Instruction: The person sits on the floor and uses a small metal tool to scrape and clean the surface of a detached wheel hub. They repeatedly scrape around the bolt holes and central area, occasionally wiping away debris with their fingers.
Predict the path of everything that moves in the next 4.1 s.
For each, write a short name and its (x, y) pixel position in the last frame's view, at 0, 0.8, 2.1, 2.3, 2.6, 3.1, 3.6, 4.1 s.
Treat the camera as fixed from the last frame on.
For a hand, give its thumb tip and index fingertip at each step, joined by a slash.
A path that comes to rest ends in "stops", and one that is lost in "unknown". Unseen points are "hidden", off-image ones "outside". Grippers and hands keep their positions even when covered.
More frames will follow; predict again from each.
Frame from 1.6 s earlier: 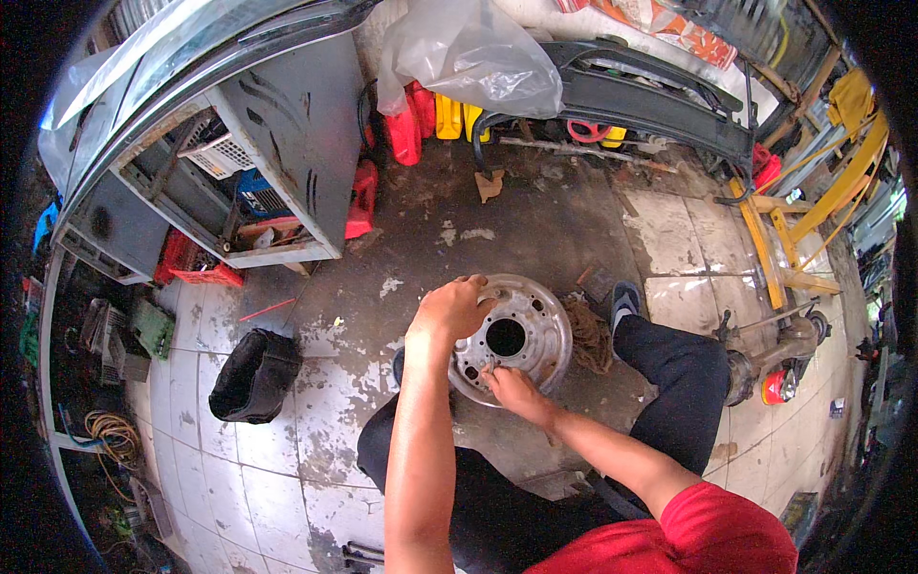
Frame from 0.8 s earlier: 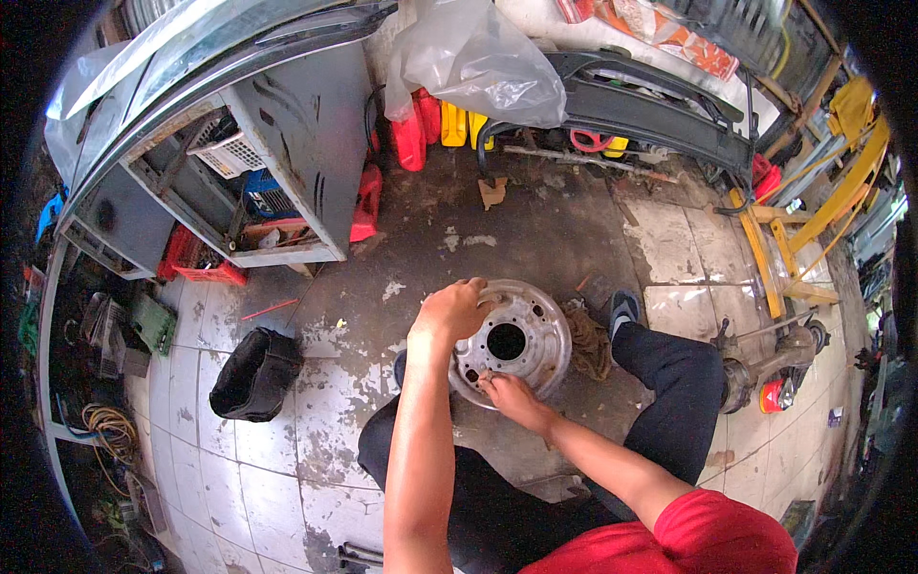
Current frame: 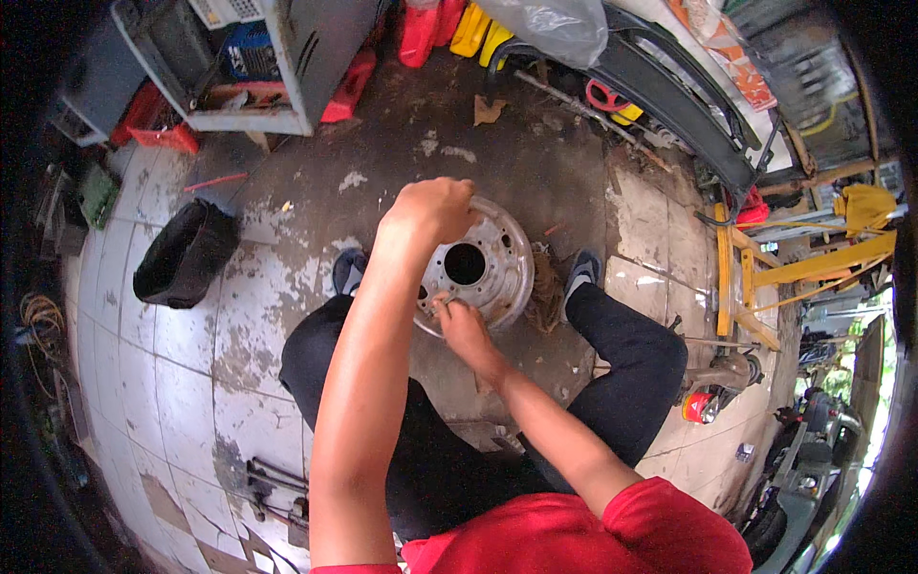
small thin metal tool: (446, 300) hidden (483, 298) (491, 311) (498, 316) (500, 318) (488, 343) (490, 340)
right hand: (438, 302)/(440, 303) (436, 289)/(443, 294) (471, 299)/(467, 303) (477, 311)/(475, 312) (483, 315)/(481, 315) (481, 318)/(478, 316) (473, 332)/(469, 319) (471, 329)/(467, 319)

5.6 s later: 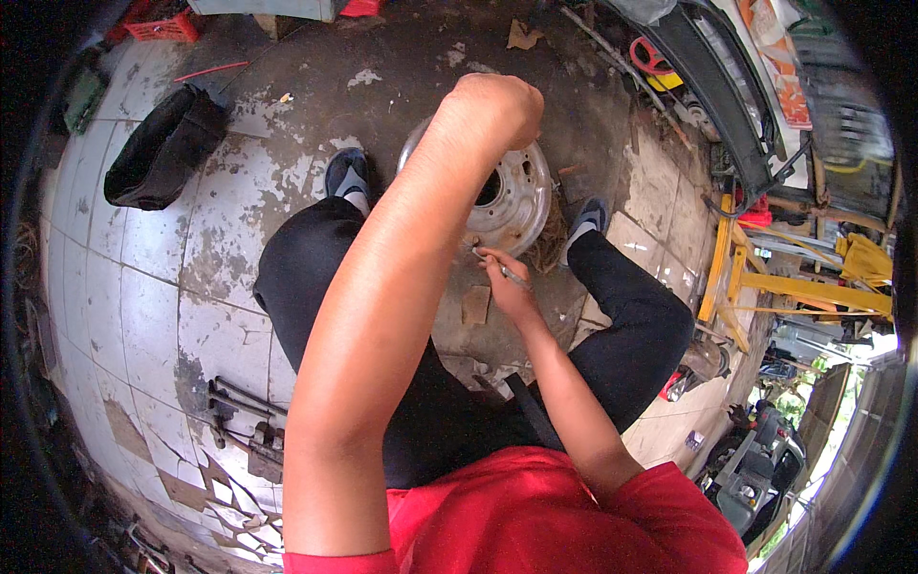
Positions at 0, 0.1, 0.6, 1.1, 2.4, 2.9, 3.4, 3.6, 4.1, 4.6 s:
small thin metal tool: (503, 268) (509, 268) (511, 277) (488, 286) (491, 284) (523, 263) (536, 209) (541, 199) (541, 197) (531, 195)
left hand: (522, 133)/(514, 120) (518, 134)/(510, 120) (522, 128)/(514, 116) (511, 126)/(515, 119) (526, 135)/(510, 120) (505, 144)/(495, 126) (571, 235)/(575, 206) (579, 217)/(581, 201) (543, 189)/(539, 158) (518, 185)/(505, 164)
right hand: (487, 258)/(479, 251) (491, 256)/(481, 250) (494, 270)/(486, 253) (486, 279)/(476, 262) (478, 269)/(479, 261) (502, 256)/(495, 255) (526, 222)/(531, 217) (535, 214)/(538, 215) (533, 202)/(533, 198) (522, 197)/(520, 191)

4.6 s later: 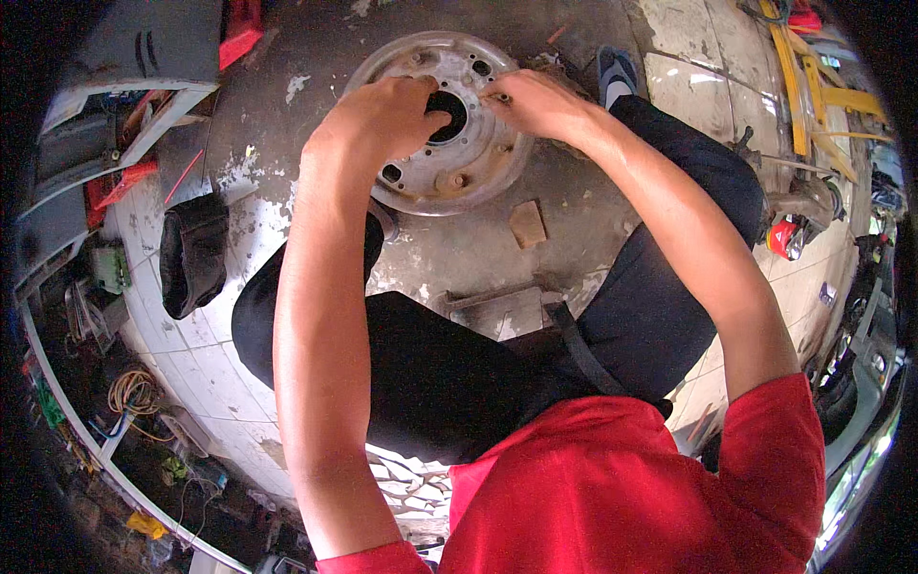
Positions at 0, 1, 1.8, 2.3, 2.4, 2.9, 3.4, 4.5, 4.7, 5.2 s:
small thin metal tool: (498, 98) (498, 100) (507, 102) (513, 95) (511, 98) (501, 117) (520, 94) (519, 103) (512, 96) (521, 89)
left hand: (443, 113)/(425, 95) (464, 130)/(501, 80) (471, 121)/(499, 85) (472, 118)/(508, 80) (469, 119)/(506, 85) (463, 113)/(508, 88) (468, 107)/(517, 77) (463, 120)/(514, 89) (460, 114)/(510, 80) (464, 111)/(516, 76)
right hand: (485, 108)/(485, 98) (486, 103)/(497, 101) (491, 116)/(497, 108) (493, 106)/(498, 100) (486, 118)/(490, 110) (486, 125)/(490, 114) (504, 107)/(519, 99) (501, 119)/(509, 108) (500, 114)/(507, 100) (506, 105)/(509, 90)

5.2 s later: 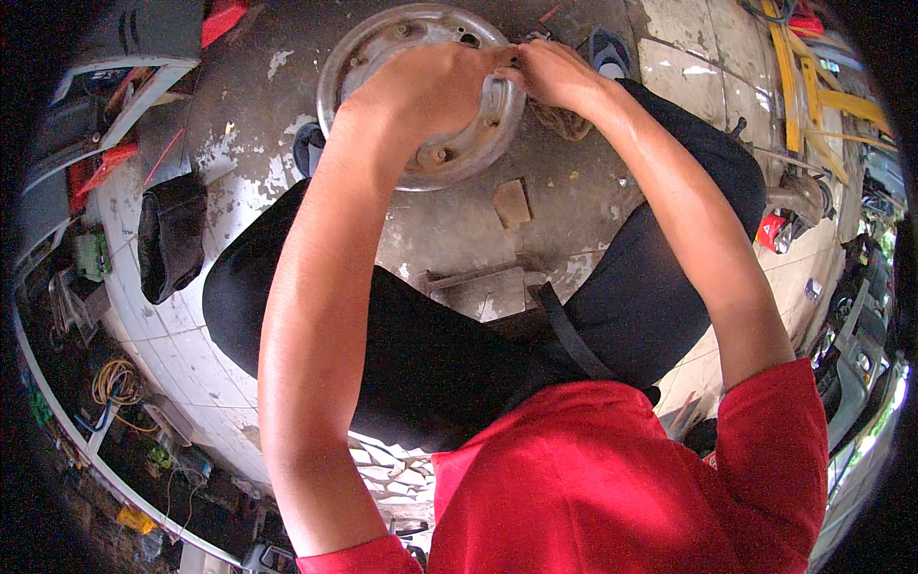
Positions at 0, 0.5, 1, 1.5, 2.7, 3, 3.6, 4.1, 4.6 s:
left hand: (453, 80)/(510, 47) (459, 86)/(506, 60) (457, 84)/(506, 61) (484, 93)/(510, 47) (489, 104)/(505, 56) (482, 116)/(507, 57) (486, 116)/(501, 60) (474, 116)/(496, 56) (485, 117)/(500, 65)
right hand: (497, 78)/(501, 64) (493, 82)/(498, 73) (498, 87)/(509, 77) (495, 76)/(503, 70) (480, 83)/(477, 78) (487, 94)/(486, 88) (497, 89)/(498, 86) (484, 104)/(492, 94) (498, 100)/(511, 94)

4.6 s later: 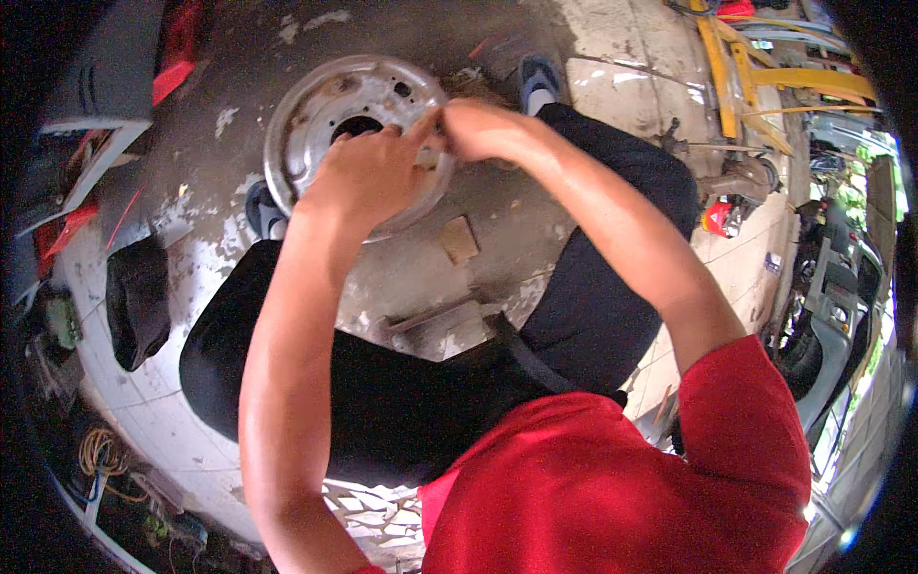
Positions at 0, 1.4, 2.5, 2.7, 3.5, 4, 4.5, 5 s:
small thin metal tool: hidden hidden (435, 135) (433, 123) (433, 128) (442, 128) (439, 116) (442, 127)
left hand: (416, 168)/(426, 115) (409, 167)/(421, 119) (426, 146)/(424, 107) (426, 149)/(426, 111) (401, 169)/(402, 139) stops
right hand: (428, 147)/(441, 138) (441, 137)/(437, 128) (422, 151)/(425, 140) (420, 147)/(423, 130) (428, 133)/(422, 126) (431, 144)/(426, 138) (429, 131)/(422, 124) (431, 142)/(423, 138)

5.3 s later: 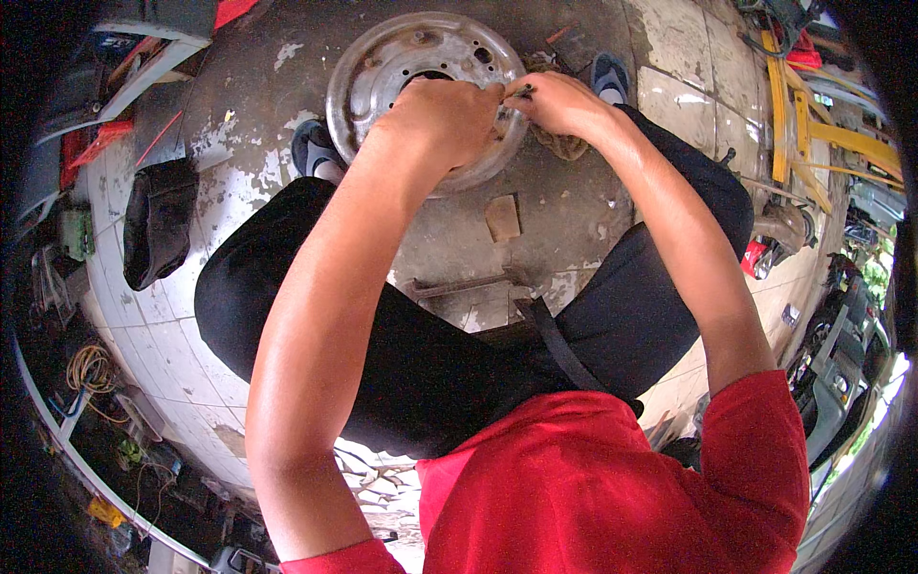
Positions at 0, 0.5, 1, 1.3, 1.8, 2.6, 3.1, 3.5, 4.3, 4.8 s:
small thin metal tool: (522, 93) (515, 89) (521, 92) (513, 103) (513, 91) (523, 90) (522, 98) (519, 96) (518, 103) (510, 108)
left hand: (483, 130)/(490, 93) (485, 136)/(491, 96) (488, 136)/(489, 95) (482, 137)/(486, 97) (483, 140)/(489, 96) (499, 129)/(526, 72) (499, 127)/(524, 76) (494, 125)/(517, 80) (504, 120)/(504, 94) (498, 121)/(518, 83)

